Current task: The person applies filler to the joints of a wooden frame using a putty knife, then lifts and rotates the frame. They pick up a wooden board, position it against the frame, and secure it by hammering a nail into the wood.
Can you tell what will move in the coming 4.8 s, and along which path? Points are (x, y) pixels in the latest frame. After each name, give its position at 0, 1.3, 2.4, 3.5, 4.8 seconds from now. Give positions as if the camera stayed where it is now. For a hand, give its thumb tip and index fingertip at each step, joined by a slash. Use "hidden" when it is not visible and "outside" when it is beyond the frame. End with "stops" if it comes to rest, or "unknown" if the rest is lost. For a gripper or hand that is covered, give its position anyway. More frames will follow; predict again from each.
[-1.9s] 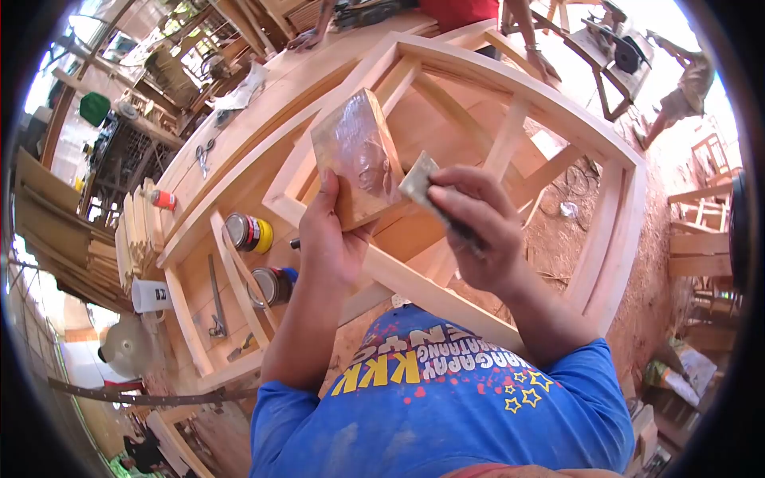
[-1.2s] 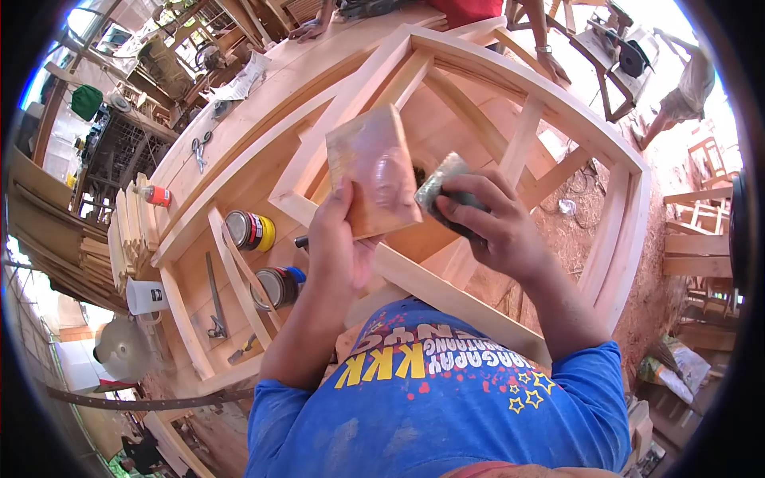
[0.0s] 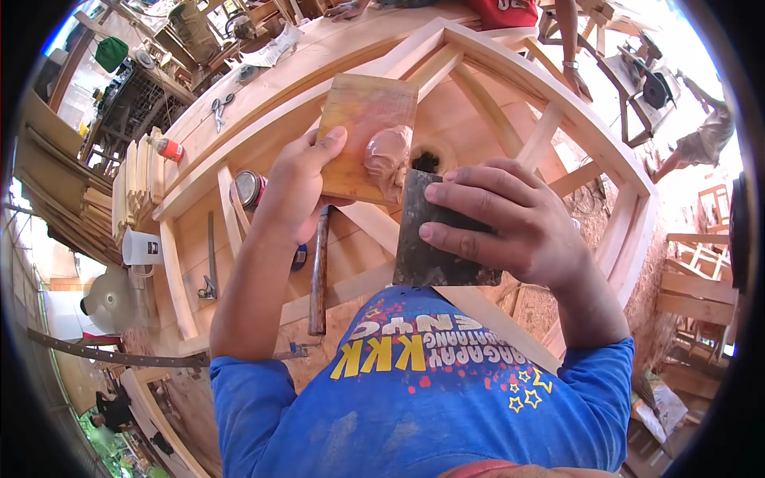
dark metal putty scraper: (442, 229) (463, 43) (442, 34) (441, 34) (142, 433)
small wooden board with pink filler: (367, 139) (364, 143) (360, 151) (357, 151) (335, 134)
left hand: (339, 127)/(359, 134) (345, 154)/(353, 148) (335, 162)/(347, 155) (333, 159)/(347, 156) (336, 167)/(336, 160)
right hand: (471, 248)/(436, 228) (452, 50)/(451, 53) (440, 40)/(442, 31) (435, 36)/(448, 32) (147, 412)/(144, 409)

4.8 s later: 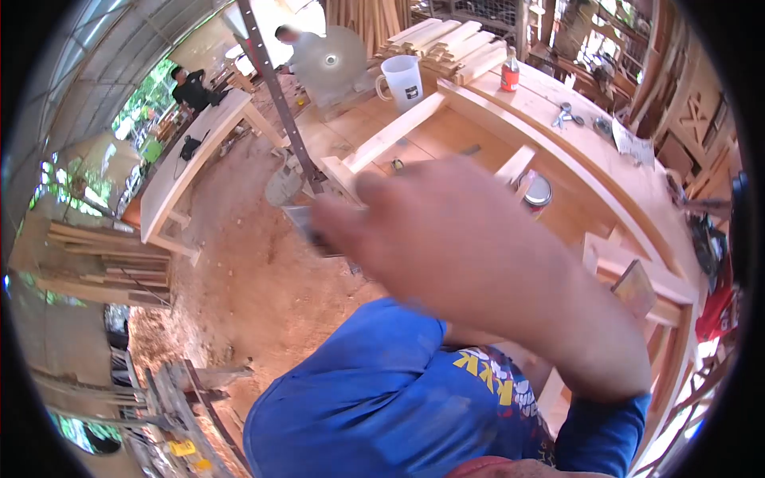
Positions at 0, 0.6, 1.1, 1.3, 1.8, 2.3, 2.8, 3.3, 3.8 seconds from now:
dark metal putty scraper: (307, 225) (651, 333) (690, 342) (680, 329) (683, 316) (713, 338) (712, 296) hidden hidden
small wooden board with pink filler: (633, 290) (627, 310) (621, 306) (623, 311) (621, 309) (626, 307) (635, 315) stops
left hand: (613, 303)/(612, 294) (612, 310)/(610, 304) (615, 305)/(615, 295) (620, 310)/(620, 298) (618, 308)/(618, 295) (622, 305)/(620, 297) (630, 316)/(625, 308) (628, 312)/(623, 304) (624, 312)/(620, 304)
right hand: (372, 237)/(367, 224) (479, 181)/(468, 168) (694, 346)/(695, 344) (684, 331)/(685, 330) (687, 321)/(689, 318) (710, 339)/(719, 340) (711, 299)/(714, 298) (709, 283)/(710, 282) (703, 278)/(707, 273)

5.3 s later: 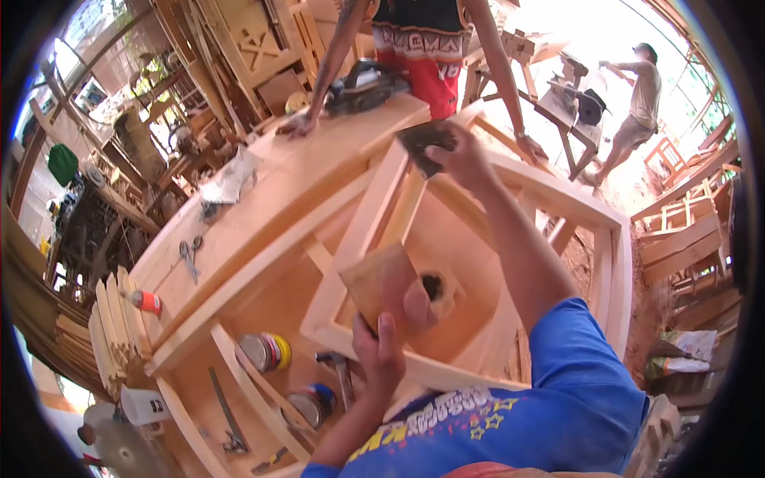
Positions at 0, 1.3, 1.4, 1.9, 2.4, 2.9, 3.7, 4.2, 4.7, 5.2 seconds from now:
dark metal putty scraper: (426, 146) (504, 377) (498, 379) (492, 375) (377, 452) (312, 458) (290, 466) stops
small wooden board with pink filler: (387, 292) (443, 340) (440, 350) (319, 477) (295, 475) (298, 476) outside stops
left hand: (385, 314)/(378, 301) (428, 361)/(435, 343) (422, 369)/(429, 351) outside/(291, 471) outside/(285, 472) outside/(278, 472) outside/(276, 477) outside (404, 392)/(412, 356) (413, 381)/(409, 369)
right hand: (429, 149)/(432, 131) (530, 401)/(547, 406) (530, 402)/(540, 405) (510, 400)/(513, 382) outside/(366, 467) outside/(282, 463) (274, 471)/(266, 459) (506, 422)/(529, 403) (528, 416)/(544, 395) (529, 416)/(544, 396)

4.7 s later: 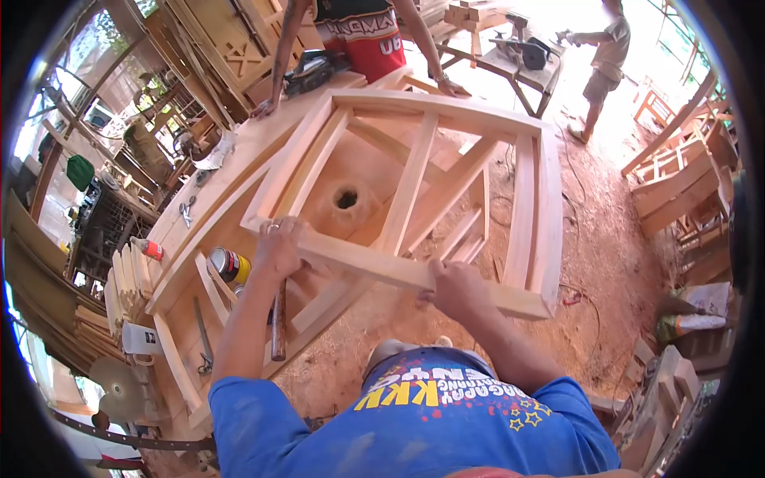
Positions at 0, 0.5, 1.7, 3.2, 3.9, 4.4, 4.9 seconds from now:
rectangular wooden frame with crossbar: (409, 191) (406, 198) (444, 263) (335, 161) (313, 152) hidden hidden
left hand: (303, 264)/(302, 225) (311, 255)/(305, 241) (457, 410)/(420, 395) (204, 111)/(191, 110) (194, 126)/(181, 126) unknown
right hand: (423, 297)/(439, 274) (425, 298)/(440, 276) (578, 336)/(577, 297) (436, 0)/outside (355, 43)/(366, 31) unknown

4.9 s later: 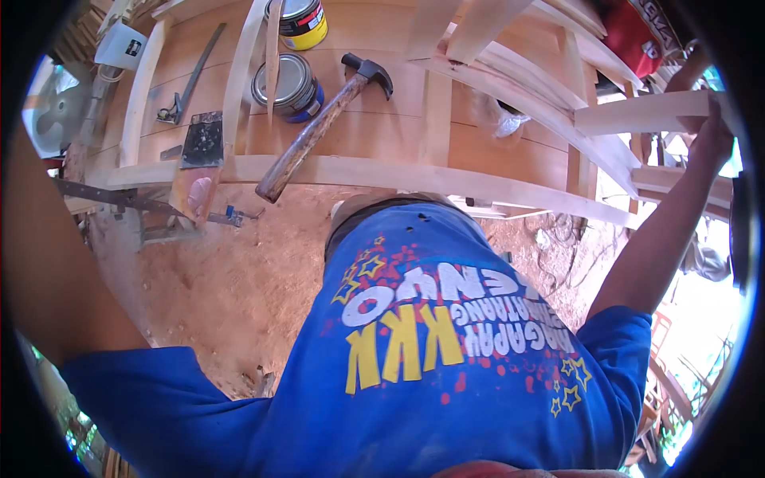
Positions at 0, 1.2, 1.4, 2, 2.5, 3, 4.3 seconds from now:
dark metal putty scraper: (203, 140) (176, 117) (186, 162) (183, 218) (258, 198) (435, 168) (472, 80)
small wooden board with pink filler: (196, 182) (196, 175) (198, 175) (200, 174) (207, 171) (201, 168) (199, 93)
rectangular wooden frame with crossbar: hidden (597, 55) (597, 55) (597, 55) (597, 55) (597, 55) (569, 38)

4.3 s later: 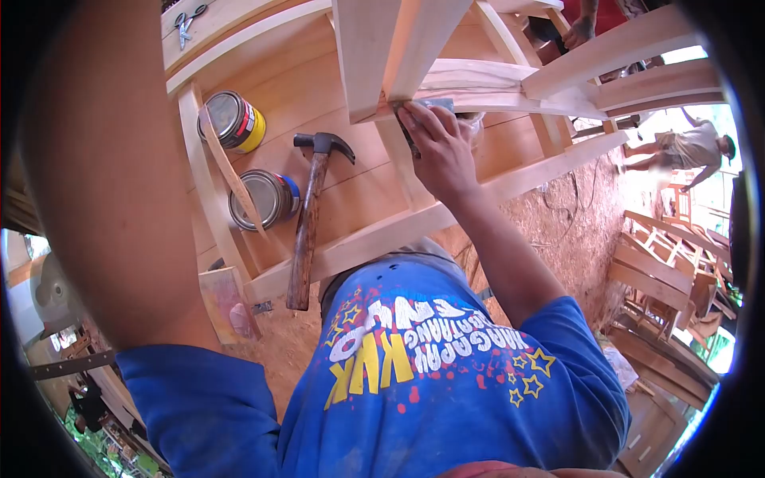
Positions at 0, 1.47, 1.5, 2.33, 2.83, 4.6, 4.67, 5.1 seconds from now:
dark metal putty scraper: (423, 117) (411, 108) (407, 106) (418, 108) (427, 112) hidden (428, 185) (503, 157)
rectangular wooden frame with crossbar: (502, 48) (517, 57) (515, 62) (500, 60) (498, 52) hidden (519, 63) (517, 80)
right hand: (419, 143)/(403, 114) (427, 126)/(407, 117) (426, 126)/(407, 117) (444, 120)/(415, 106) (430, 138)/(407, 112) unknown

